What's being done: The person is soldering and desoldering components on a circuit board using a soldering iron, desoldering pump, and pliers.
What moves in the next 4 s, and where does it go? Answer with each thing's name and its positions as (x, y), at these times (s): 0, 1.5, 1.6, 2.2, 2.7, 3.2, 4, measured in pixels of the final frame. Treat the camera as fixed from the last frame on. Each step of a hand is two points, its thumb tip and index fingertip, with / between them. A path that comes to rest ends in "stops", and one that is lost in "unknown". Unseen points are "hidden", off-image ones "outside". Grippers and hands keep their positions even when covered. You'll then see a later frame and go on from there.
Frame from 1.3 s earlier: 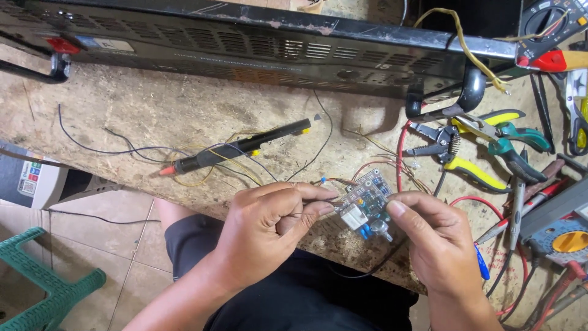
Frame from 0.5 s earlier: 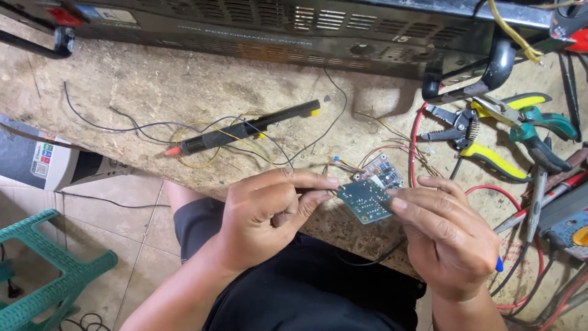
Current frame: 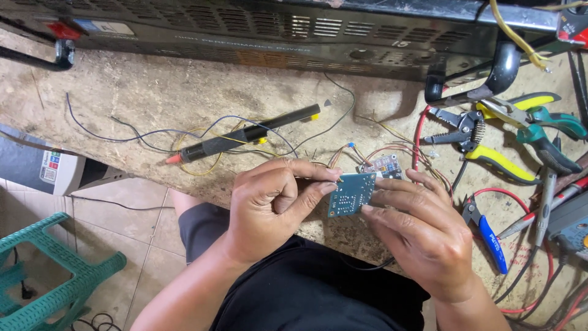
thin yellow wire: (195, 147) (203, 126) (204, 124) (198, 124) stops
left hand: (332, 183)/(278, 210) (327, 178)/(275, 199) (327, 178)/(275, 199) (326, 174)/(274, 199) stops

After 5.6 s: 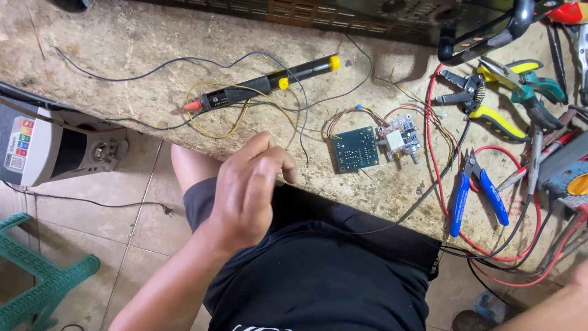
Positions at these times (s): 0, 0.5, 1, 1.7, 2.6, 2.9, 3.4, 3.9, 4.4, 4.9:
grey-handled soldering iron: hidden hidden hidden (440, 236) (433, 229) (435, 231) (455, 225) (457, 225) (458, 231) (451, 232)
thin yellow wire: (204, 84) (204, 84) (204, 84) (204, 84) (204, 84) (204, 84) (193, 88) stops
thin dark blue wire: (184, 59) (184, 59) (184, 59) (184, 59) (184, 59) (184, 59) (184, 59) (184, 59) (184, 59) (177, 45)
short silver solder wire: hidden (326, 151) (294, 151) (296, 157) hidden hidden hidden (305, 188) (321, 190) (323, 167)
left hand: (263, 162)/(286, 183) (302, 156)/(317, 146) (291, 126)/(308, 128) (310, 122)/(317, 132) (307, 126)/(312, 133) (311, 123)/(311, 134) (268, 119)/(269, 125) (288, 148)/(289, 156) (295, 151)/(307, 157) (332, 135)/(328, 140)

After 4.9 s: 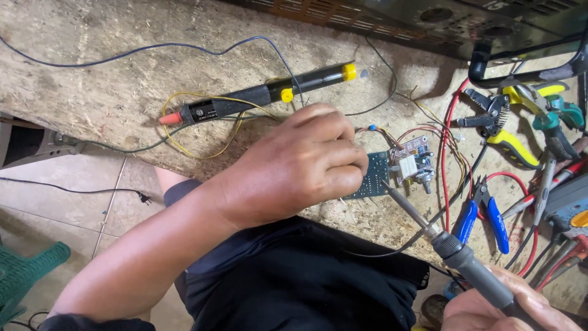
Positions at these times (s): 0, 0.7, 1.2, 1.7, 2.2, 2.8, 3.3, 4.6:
grey-handled soldering iron: (460, 258) (470, 260) (446, 261) (439, 255) (439, 255) (439, 255) (431, 258) hidden
short silver solder wire: (344, 202) (353, 194) (348, 197) (348, 194) (348, 194) (345, 192) (339, 189) hidden
left hand: (355, 164)/(352, 172) (354, 160)/(352, 169) (354, 154)/(339, 171) (340, 152)/(327, 170) (345, 152)/(326, 170) (348, 147)/(328, 170) (348, 150)/(325, 170) (335, 156)/(351, 171)
right hand: (537, 287)/(529, 287) (534, 288)/(498, 275) (505, 317)/(511, 286) (481, 299)/(505, 284) (491, 300)/(504, 275) (491, 305)/(507, 283) (479, 317)/(497, 285) unknown

